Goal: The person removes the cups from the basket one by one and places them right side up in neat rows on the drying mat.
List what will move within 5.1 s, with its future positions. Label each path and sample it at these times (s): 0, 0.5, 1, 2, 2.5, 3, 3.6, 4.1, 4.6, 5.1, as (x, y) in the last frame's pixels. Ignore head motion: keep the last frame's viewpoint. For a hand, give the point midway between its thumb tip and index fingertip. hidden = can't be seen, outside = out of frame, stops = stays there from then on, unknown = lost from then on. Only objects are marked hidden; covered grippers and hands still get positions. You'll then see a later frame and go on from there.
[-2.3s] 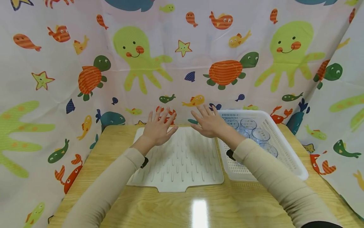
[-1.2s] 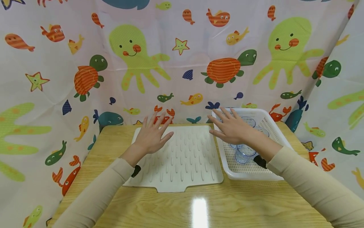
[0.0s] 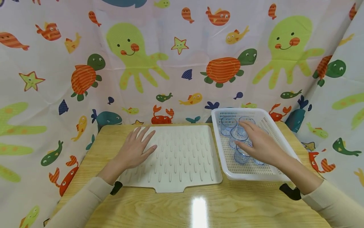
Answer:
left hand: (158, 139) (149, 143) (144, 149) (142, 156) (140, 156) stops
right hand: (237, 132) (247, 142) (251, 151) (248, 153) (246, 152) (245, 150) (243, 149) (241, 149) stops

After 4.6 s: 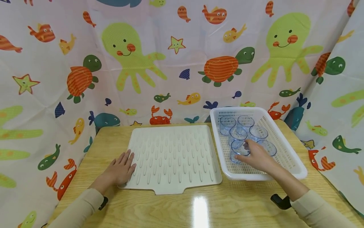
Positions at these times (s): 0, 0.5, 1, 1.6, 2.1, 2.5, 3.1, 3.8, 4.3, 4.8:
clear blue plastic cup: (239, 151) (240, 151) (240, 150) (242, 148) (242, 145) (241, 144) (238, 143) (234, 141) (233, 140) (231, 139)
right hand: (240, 148) (238, 148) (239, 147) (242, 145) (242, 142) (240, 141) (238, 139) (233, 138) (232, 137) (229, 136)

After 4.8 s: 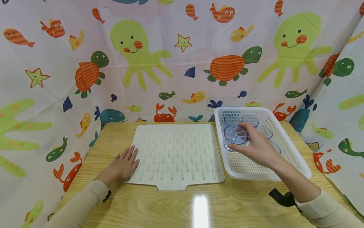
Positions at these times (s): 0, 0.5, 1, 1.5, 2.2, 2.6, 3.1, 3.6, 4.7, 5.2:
clear blue plastic cup: (235, 138) (230, 136) (221, 134) (211, 129) (202, 123) (197, 118) (189, 116) (182, 115) (168, 116) (166, 120)
right hand: (234, 135) (229, 133) (220, 132) (210, 127) (201, 120) (197, 116) (189, 113) (182, 111) (168, 113) (167, 118)

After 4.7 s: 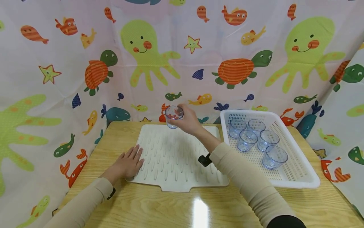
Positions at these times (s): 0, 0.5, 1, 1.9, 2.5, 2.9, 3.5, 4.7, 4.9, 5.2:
clear blue plastic cup: (174, 117) (172, 121) (170, 125) (165, 127) (163, 129) stops
right hand: (174, 114) (173, 118) (170, 122) (168, 123) (164, 125) (163, 126) (167, 127) (174, 133) (173, 135) (174, 138)

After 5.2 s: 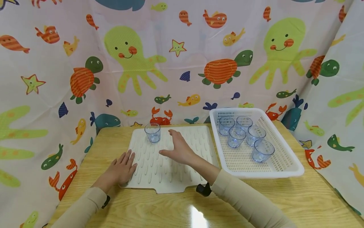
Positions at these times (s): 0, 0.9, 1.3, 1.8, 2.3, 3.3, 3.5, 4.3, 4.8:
right hand: (166, 140) (177, 146) (188, 148) (203, 149) (214, 151) (249, 150) (256, 149) (264, 145) (263, 147)

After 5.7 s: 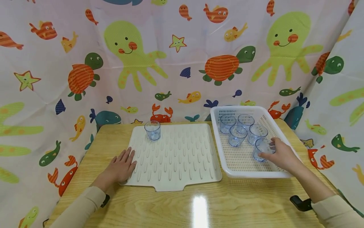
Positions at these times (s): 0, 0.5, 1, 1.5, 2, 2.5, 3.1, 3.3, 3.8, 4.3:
clear blue plastic cup: (264, 150) (263, 150) (263, 151) (263, 150) (261, 147) (260, 144) (257, 141) (256, 140) (254, 140) (250, 138)
right hand: (264, 146) (264, 147) (263, 147) (263, 146) (261, 143) (261, 140) (258, 137) (257, 137) (254, 136) (250, 134)

